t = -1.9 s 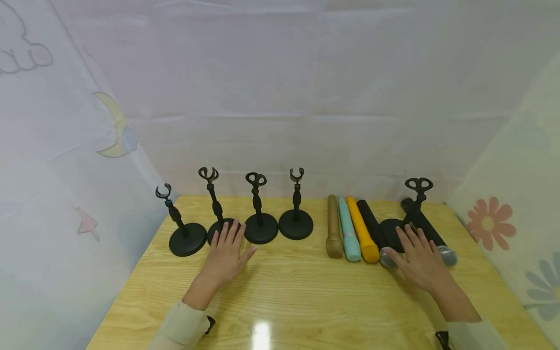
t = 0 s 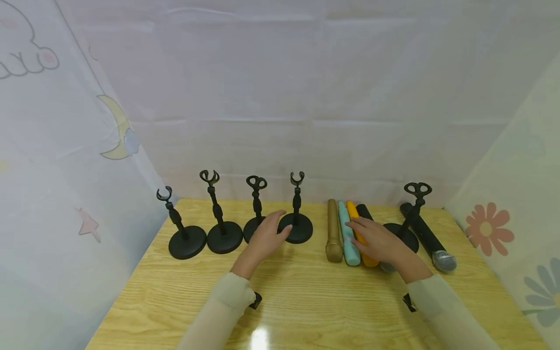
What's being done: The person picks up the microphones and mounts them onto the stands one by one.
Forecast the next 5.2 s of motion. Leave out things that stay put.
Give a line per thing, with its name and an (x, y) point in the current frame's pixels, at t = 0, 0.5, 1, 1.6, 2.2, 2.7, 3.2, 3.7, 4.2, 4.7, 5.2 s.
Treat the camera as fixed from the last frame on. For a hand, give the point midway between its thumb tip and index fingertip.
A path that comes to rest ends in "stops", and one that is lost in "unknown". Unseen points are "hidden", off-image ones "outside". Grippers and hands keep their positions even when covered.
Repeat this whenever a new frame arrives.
gold microphone: (333, 231) (333, 231) (333, 231) (333, 232) (329, 231) (325, 230) (330, 216) (332, 210) (335, 202) (336, 199) (337, 195)
black microphone stand: (297, 211) (297, 211) (297, 211) (296, 211) (297, 210) (296, 211) (296, 210) (297, 217) (296, 225) (297, 230) (297, 236)
left hand: (295, 219) (300, 211) (302, 208) (306, 209) (308, 218) (305, 221) (304, 222) (305, 229) (305, 237) (305, 243) (304, 250)
right hand: (355, 234) (347, 230) (343, 229) (338, 229) (334, 233) (331, 232) (335, 216) (337, 211) (335, 206) (333, 199) (332, 200)

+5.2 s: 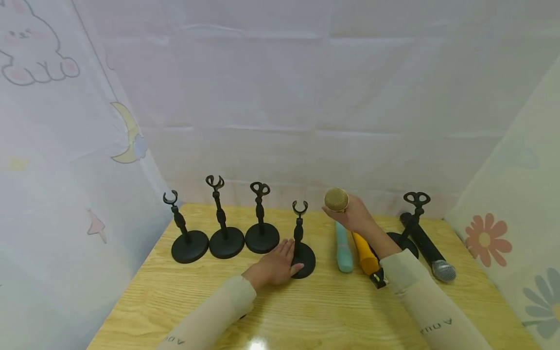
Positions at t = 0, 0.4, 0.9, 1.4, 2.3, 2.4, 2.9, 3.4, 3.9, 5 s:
gold microphone: (338, 202) (336, 203) (332, 203) (332, 202) (328, 208) (327, 209) (322, 218) (319, 221) (313, 228) (311, 221)
black microphone stand: (298, 242) (299, 247) (300, 253) (301, 258) (305, 266) (305, 267) (306, 270) stops
left hand: (305, 256) (305, 260) (306, 267) (307, 272) (310, 281) (311, 281) (312, 285) stops
right hand: (333, 207) (331, 208) (326, 209) (323, 210) (312, 215) (311, 217) (306, 222) stops

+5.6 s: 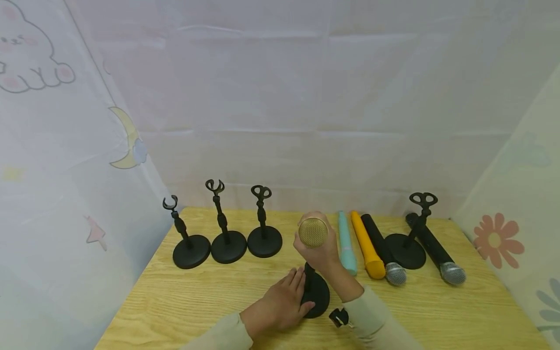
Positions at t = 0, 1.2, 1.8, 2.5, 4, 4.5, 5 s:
right hand: (304, 228) (302, 235) (302, 235) (310, 236) (321, 275) (320, 288) (319, 294)

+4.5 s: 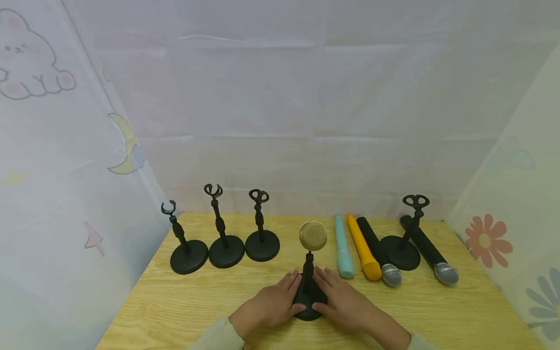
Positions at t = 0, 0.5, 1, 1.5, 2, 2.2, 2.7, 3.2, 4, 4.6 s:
gold microphone: (312, 236) (311, 237) (311, 237) (309, 226) (307, 213) (306, 209) (306, 202) (304, 195) (303, 187) (304, 184)
black microphone stand: (308, 280) (307, 280) (307, 280) (306, 268) (305, 257) (304, 252) (303, 247) (302, 239) (301, 231) (301, 228)
right hand: (318, 290) (317, 296) (317, 297) (315, 285) (315, 273) (314, 269) (313, 262) (312, 253) (311, 245) unknown

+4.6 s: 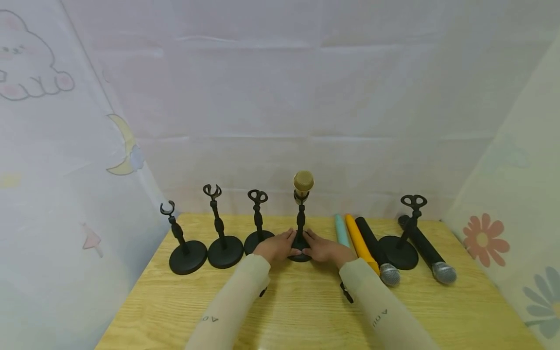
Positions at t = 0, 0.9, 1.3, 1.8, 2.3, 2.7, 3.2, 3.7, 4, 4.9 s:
light blue microphone: (342, 236) (342, 236) (342, 236) (342, 236) (342, 236) (342, 236) (346, 250) (342, 251) (337, 253) (335, 251)
left hand: (304, 243) (298, 253) (286, 258) (271, 257) (262, 250) (261, 245) (264, 244) (267, 246) (268, 247) (269, 251)

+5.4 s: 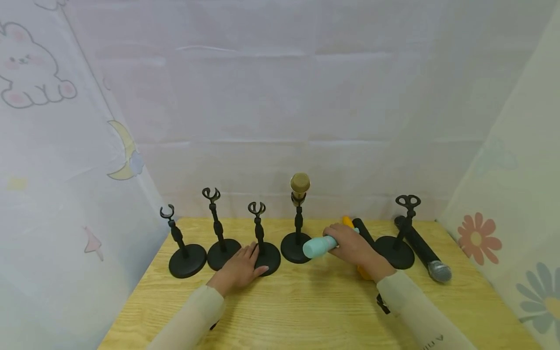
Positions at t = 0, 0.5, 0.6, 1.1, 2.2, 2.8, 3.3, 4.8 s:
black microphone stand: (261, 241) (262, 246) (262, 248) (270, 258) (286, 270) (298, 278) (303, 282) (314, 287)
left hand: (268, 259) (270, 266) (270, 267) (278, 275) (294, 287) (304, 296) (310, 300) (321, 304)
right hand: (332, 249) (333, 246) (333, 246) (331, 246) (329, 243) (327, 241) (324, 238) (311, 237)

